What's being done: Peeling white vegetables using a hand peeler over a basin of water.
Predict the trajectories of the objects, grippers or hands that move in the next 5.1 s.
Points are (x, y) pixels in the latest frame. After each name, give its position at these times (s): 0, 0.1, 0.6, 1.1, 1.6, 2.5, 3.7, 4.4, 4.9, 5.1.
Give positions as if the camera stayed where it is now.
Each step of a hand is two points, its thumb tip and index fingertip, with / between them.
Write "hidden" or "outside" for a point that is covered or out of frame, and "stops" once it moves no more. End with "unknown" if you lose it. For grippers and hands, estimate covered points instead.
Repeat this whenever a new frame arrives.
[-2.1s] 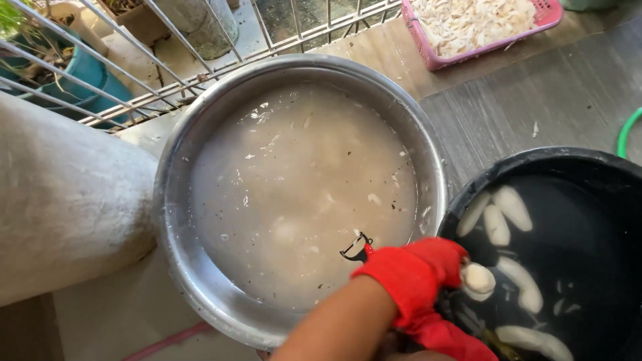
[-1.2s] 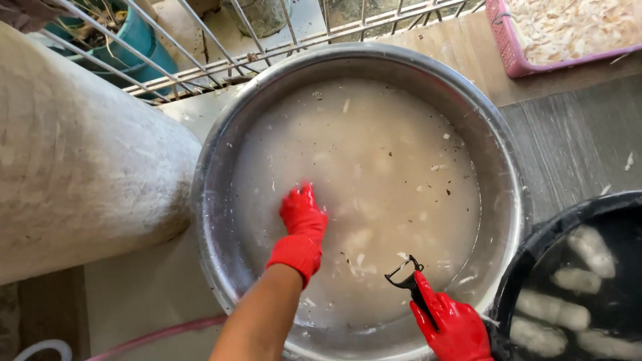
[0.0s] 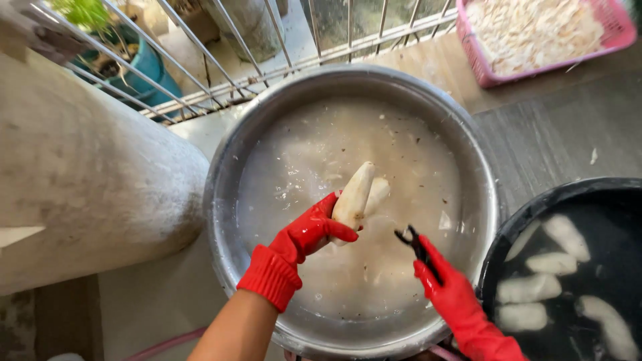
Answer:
black hand peeler: (415, 245) (418, 206) (382, 228) (405, 188) (414, 175) (422, 170) (382, 246) (384, 254) (406, 223) (405, 168)
tapered white root vegetable: (352, 201) (357, 184) (349, 176) (355, 179) (368, 188) (372, 182) (357, 196) (369, 193) (360, 182) (369, 183)
left hand: (355, 234)/(360, 201) (363, 223)/(364, 185) (351, 173)/(331, 158) (345, 171)/(353, 159) (360, 183)/(361, 153) (348, 176)/(360, 159) (333, 178)/(362, 162) (388, 196)/(381, 164) (349, 181)/(351, 156) (361, 200)/(370, 175)
right hand: (418, 267)/(422, 235) (421, 235)/(426, 203) (390, 257)/(395, 212) (400, 225)/(414, 178) (403, 219)/(421, 167) (405, 221)/(425, 169) (390, 292)/(398, 228) (390, 286)/(398, 234) (400, 268)/(413, 213) (400, 222)/(419, 168)

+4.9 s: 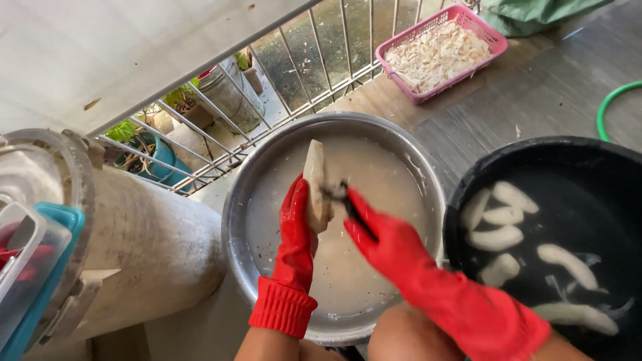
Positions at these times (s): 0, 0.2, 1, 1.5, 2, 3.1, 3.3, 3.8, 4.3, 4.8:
black hand peeler: (344, 200) (332, 167) (341, 206) (332, 207) (333, 154) (341, 224) (339, 162) (344, 168) (337, 168) (338, 222)
left hand: (306, 185)/(308, 172) (318, 196)/(323, 180) (293, 183)/(320, 181) (283, 183)/(308, 184) (309, 182)/(327, 186) (295, 176)/(299, 163) (310, 174)/(311, 160) (326, 175)/(327, 161) (307, 180)/(308, 161) (293, 183)/(318, 182)
right hand: (347, 228)/(348, 193) (337, 198)/(342, 165) (349, 236)/(347, 196) (337, 240)/(338, 206) (338, 178)/(339, 154) (348, 243)/(349, 208) (341, 195)/(346, 162) (342, 195)/(349, 162) (342, 198)/(343, 161) (349, 247)/(345, 207)

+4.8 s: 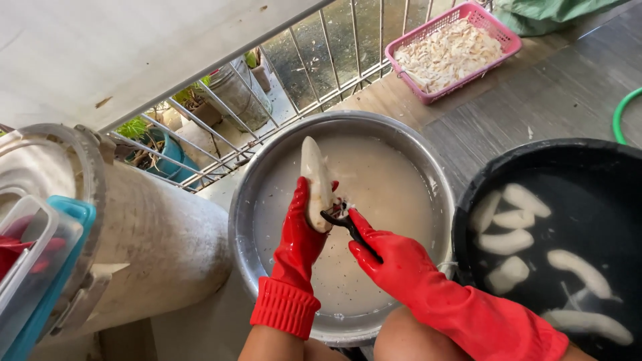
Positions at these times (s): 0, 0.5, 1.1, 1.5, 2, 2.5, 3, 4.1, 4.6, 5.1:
black hand peeler: (345, 221) (345, 209) (392, 245) (386, 254) (329, 177) (335, 207) (344, 201) (350, 201) (351, 193) (351, 159)
tapered white root vegetable: (316, 183) (307, 175) (309, 234) (330, 295) (316, 199) (321, 201) (321, 182) (325, 162) (326, 166) (335, 163)
left hand: (301, 181)/(325, 180) (301, 164)/(304, 166) (322, 237)/(307, 230) (334, 286)/(328, 285) (337, 231)/(318, 185) (349, 243)/(330, 175) (350, 222)/(325, 163) (355, 196)/(304, 155) (352, 199)/(303, 154) (350, 199)/(311, 164)
right hand: (356, 246)/(353, 206) (349, 239)/(349, 206) (393, 256)/(398, 244) (398, 266)/(393, 254) (339, 204)/(337, 181) (340, 228)/(339, 191) (352, 227)/(349, 184) (358, 223)/(359, 178) (356, 220)/(357, 176) (353, 195)/(358, 156)

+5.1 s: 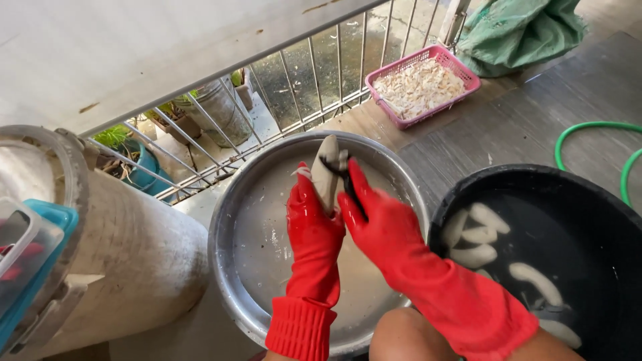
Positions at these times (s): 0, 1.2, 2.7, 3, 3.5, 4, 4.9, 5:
black hand peeler: (343, 172) (353, 179) (337, 200) (335, 220) (323, 197) (323, 233) (329, 205) (334, 228)
tapered white root vegetable: (326, 175) (342, 209) (316, 183) (305, 183) (299, 180) (297, 188) (310, 178) (303, 175)
left hand: (338, 210)/(304, 175) (323, 201)/(335, 201) (304, 181)/(317, 174) (291, 183)/(308, 177) (282, 182)/(309, 183) (279, 179)/(290, 170) (291, 180)/(292, 163) (285, 177)/(290, 162)
right hand: (344, 205)/(349, 170) (356, 205)/(363, 175) (342, 234)/(344, 193) (342, 248)/(342, 205) (332, 233)/(333, 190) (332, 252)/(330, 215) (336, 230)/(336, 187) (344, 252)/(342, 211)

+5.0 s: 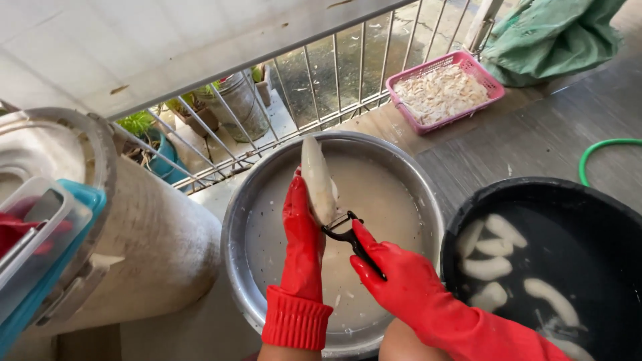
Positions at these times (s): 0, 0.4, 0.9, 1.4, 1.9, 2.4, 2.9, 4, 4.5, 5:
black hand peeler: (348, 235) (346, 205) (344, 241) (346, 208) (330, 197) (335, 232) (340, 204) (345, 219) (335, 225) (331, 210)
tapered white root vegetable: (318, 180) (319, 189) (312, 188) (313, 187) (316, 185) (308, 191) (317, 188) (314, 188) (308, 192) (300, 192)
left hand: (300, 182)/(305, 167) (302, 180)/(332, 173) (300, 183)/(305, 176) (300, 185)/(315, 178) (303, 185)/(311, 181) (294, 183)/(308, 184) (299, 188)/(330, 180) (293, 185)/(323, 176) (298, 188)/(311, 183) (299, 185)/(294, 179)
right hand: (357, 259)/(356, 218) (344, 232)/(348, 213) (353, 266)/(349, 223) (352, 239)/(352, 196) (335, 230)/(337, 194) (339, 255)/(337, 220) (343, 234)/(346, 200) (355, 246)/(352, 205) (341, 248)/(342, 223) (342, 231)/(339, 206)

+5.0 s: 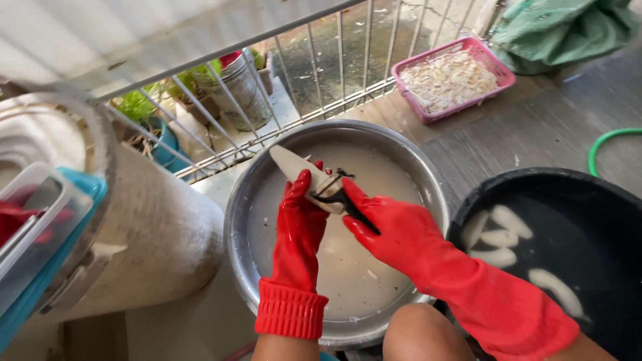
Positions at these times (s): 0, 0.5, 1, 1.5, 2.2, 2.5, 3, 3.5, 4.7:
black hand peeler: (339, 196) (402, 235) (406, 259) (407, 260) (397, 243) (351, 203) (371, 183) (362, 207) (356, 203)
tapered white root vegetable: (307, 178) (372, 269) hidden hidden (321, 276) (328, 234) (331, 203) (345, 208) (337, 183)
left hand: (306, 169)/(300, 164) (319, 191)/(317, 196) (345, 271)/(345, 263) (351, 305)/(341, 292) (327, 255)/(328, 260) (325, 219)/(323, 209) (349, 201)/(317, 169) (376, 209)/(329, 167) (361, 204)/(315, 165)
right hand: (350, 218)/(347, 191) (405, 255)/(405, 231) (411, 274)/(411, 252) (413, 276)/(410, 250) (399, 255)/(403, 244) (359, 225)/(360, 205) (378, 204)/(375, 174) (371, 227)/(370, 196) (359, 224)/(364, 192)

